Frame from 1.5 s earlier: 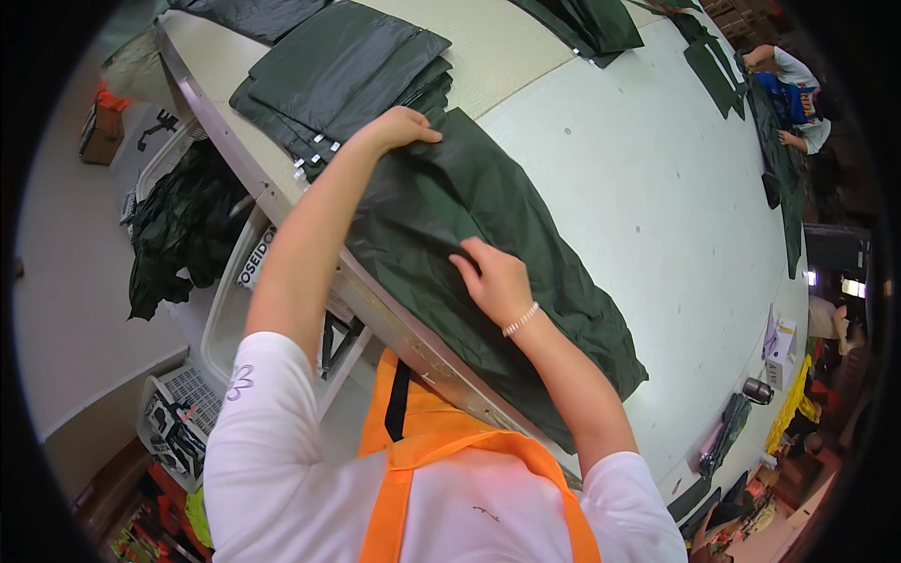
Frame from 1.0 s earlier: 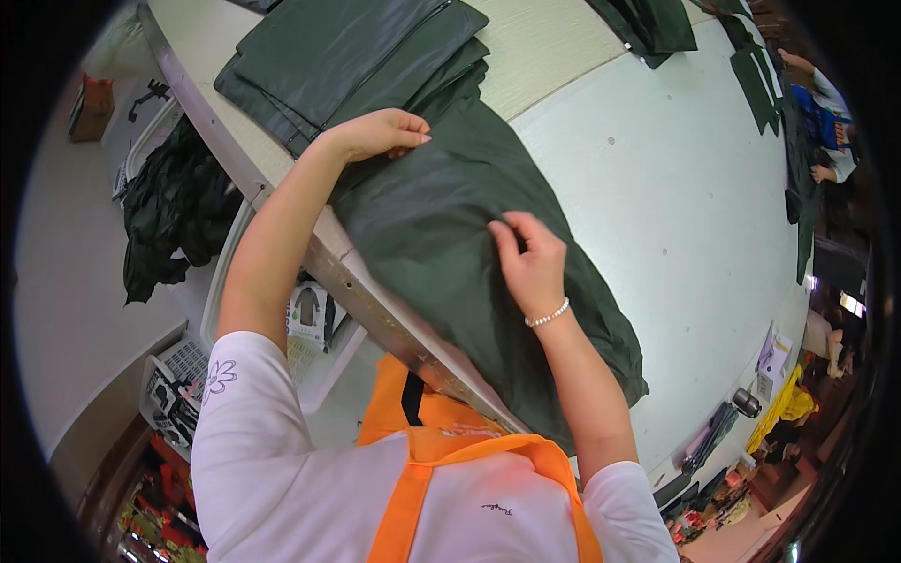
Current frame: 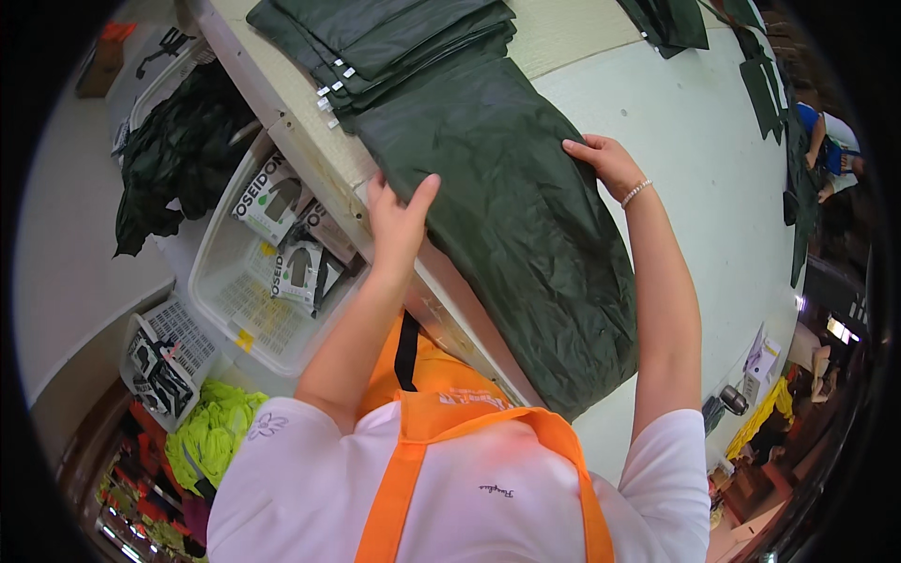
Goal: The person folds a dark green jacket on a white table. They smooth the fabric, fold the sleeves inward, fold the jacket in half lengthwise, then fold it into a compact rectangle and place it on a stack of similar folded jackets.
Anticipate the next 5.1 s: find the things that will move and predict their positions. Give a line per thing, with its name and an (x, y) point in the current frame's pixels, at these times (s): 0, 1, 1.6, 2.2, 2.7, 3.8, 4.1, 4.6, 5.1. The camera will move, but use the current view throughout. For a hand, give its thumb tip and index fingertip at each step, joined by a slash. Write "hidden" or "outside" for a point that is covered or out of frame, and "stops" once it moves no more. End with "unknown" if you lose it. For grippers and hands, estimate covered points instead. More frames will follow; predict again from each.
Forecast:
dark green jacket: (514, 232) (584, 312) (529, 259) (536, 283) (540, 284) (579, 345) (543, 318) (554, 310) (540, 305)
left hand: (429, 184)/(417, 168) (438, 343)/(468, 290) (417, 207)/(422, 224) (499, 228)/(514, 181) (491, 213)/(514, 170) (575, 335)/(591, 323) (561, 334)/(580, 338) (558, 322)/(562, 328) (513, 260)/(490, 232)
right hand: (565, 141)/(564, 146) (641, 197)/(643, 185) (558, 145)/(560, 167) (505, 141)/(540, 115) (623, 307)/(616, 317) (620, 411)/(631, 394) (571, 254)/(589, 233) (590, 340)/(583, 342) (567, 348)/(577, 347)

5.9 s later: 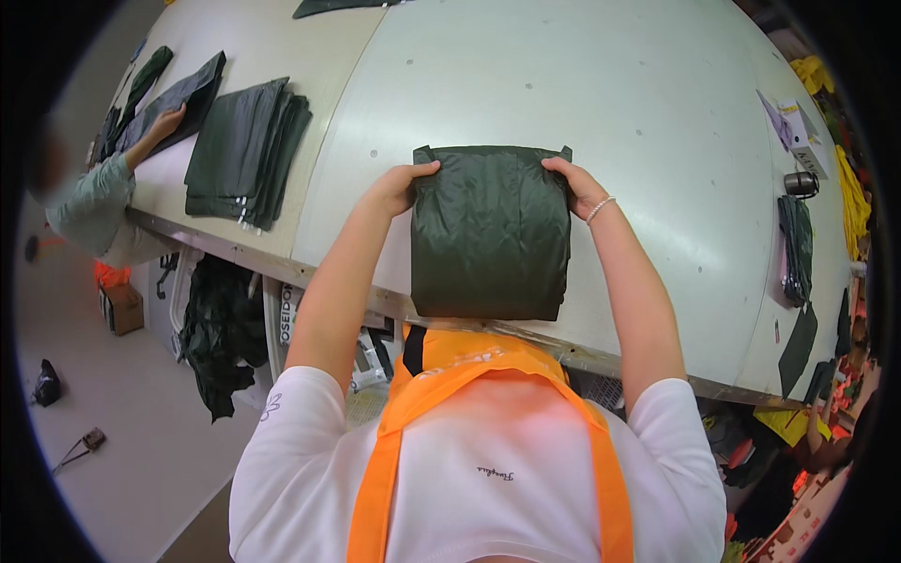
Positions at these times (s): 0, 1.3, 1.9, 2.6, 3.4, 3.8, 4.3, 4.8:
dark green jacket: (491, 232) (498, 244) (483, 264) (423, 163) (552, 231) (578, 313) (492, 272) (508, 230)
dark green pouch with printed front: hidden hidden hidden (366, 178) (424, 179) (453, 196) (469, 177) (489, 143)
left hand: (437, 162)/(441, 168) (455, 251)/(412, 222) (458, 316)/(434, 289) (438, 267)/(432, 248) (464, 255)/(461, 223) (473, 232)/(470, 230) (423, 207)/(424, 207) (457, 219)/(442, 228)
right hand: (545, 160)/(539, 170) (541, 250)/(577, 220) (515, 292)/(570, 247) (410, 211)/(424, 182) (545, 258)/(560, 234) (564, 352)/(582, 324) (503, 304)/(507, 263) (519, 262)/(531, 233)

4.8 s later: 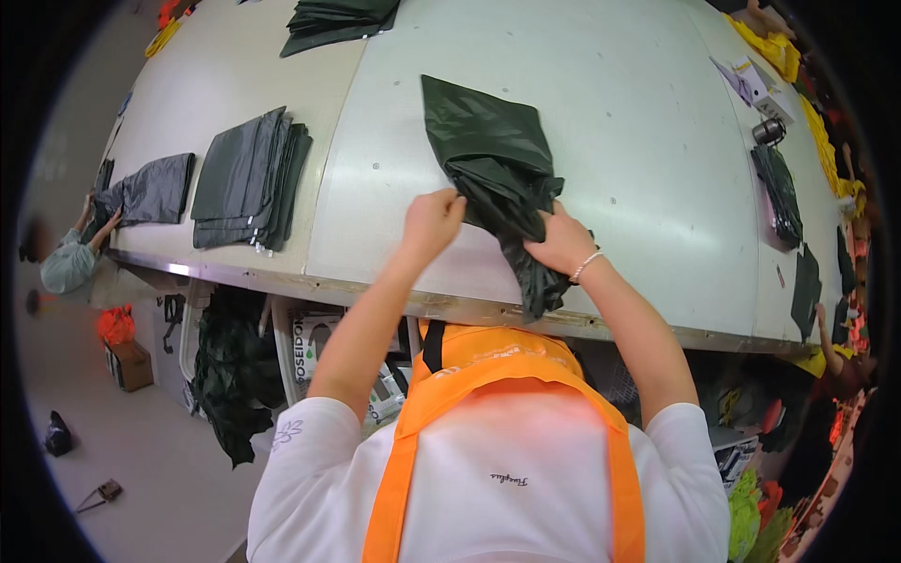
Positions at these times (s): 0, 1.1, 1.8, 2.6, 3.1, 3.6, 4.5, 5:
dark green jacket: (511, 214) (530, 259) (530, 231) (491, 238) (482, 234) (497, 247) (483, 247) (508, 212)
dark green pouch with printed front: (483, 134) (432, 203) (552, 136) (485, 158) (490, 162) (503, 171) (503, 172) (500, 154)
left hand: (464, 208)/(451, 219) (523, 197)/(510, 196) (465, 201)/(445, 157) (471, 259)/(474, 253) (484, 265)/(494, 262) (499, 268)/(509, 267) (494, 259)/(509, 260) (495, 259)/(501, 262)
right hand: (527, 240)/(532, 215) (508, 270)/(505, 254) (549, 192)/(558, 175) (498, 186)/(507, 174) (503, 211)/(492, 200) (479, 181)/(490, 152) (465, 197)/(468, 186) (527, 248)/(517, 247)

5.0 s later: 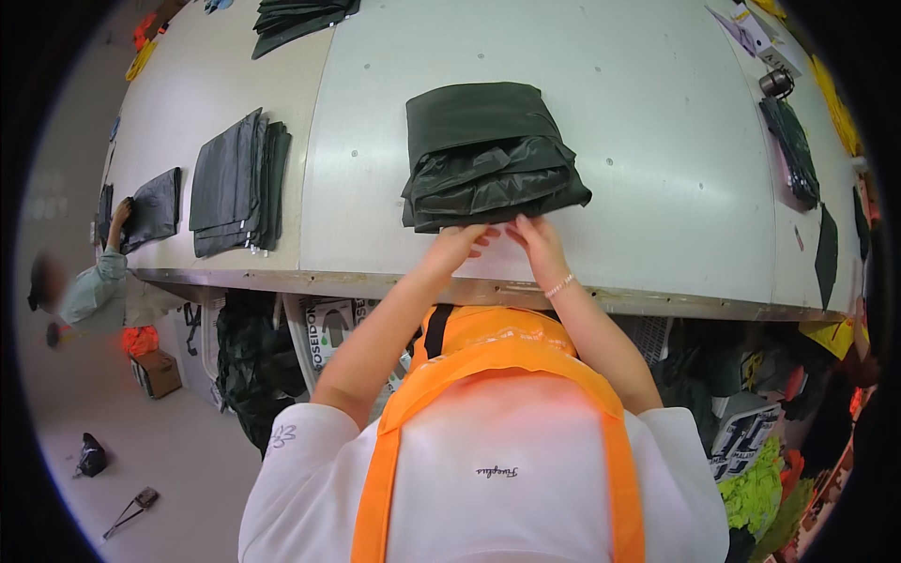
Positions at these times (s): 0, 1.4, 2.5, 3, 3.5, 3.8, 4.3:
dark green jacket: (496, 183) (595, 194) hidden hidden hidden hidden hidden
dark green pouch with printed front: (479, 124) (525, 151) (545, 176) (554, 197) (548, 230) (548, 241) (540, 236)
left hand: (485, 235)/(492, 236) (547, 204)/(578, 194) (585, 213)/(597, 199) (582, 258)/(596, 239) (605, 264)/(607, 214) (585, 220)/(591, 197) (574, 181)/(571, 158)
right hand: (519, 220)/(509, 220) (577, 226)/(587, 225) (575, 257)/(571, 255) (591, 273)/(590, 274) (614, 233)/(614, 223) (613, 229)/(611, 217) (589, 196)/(587, 190)

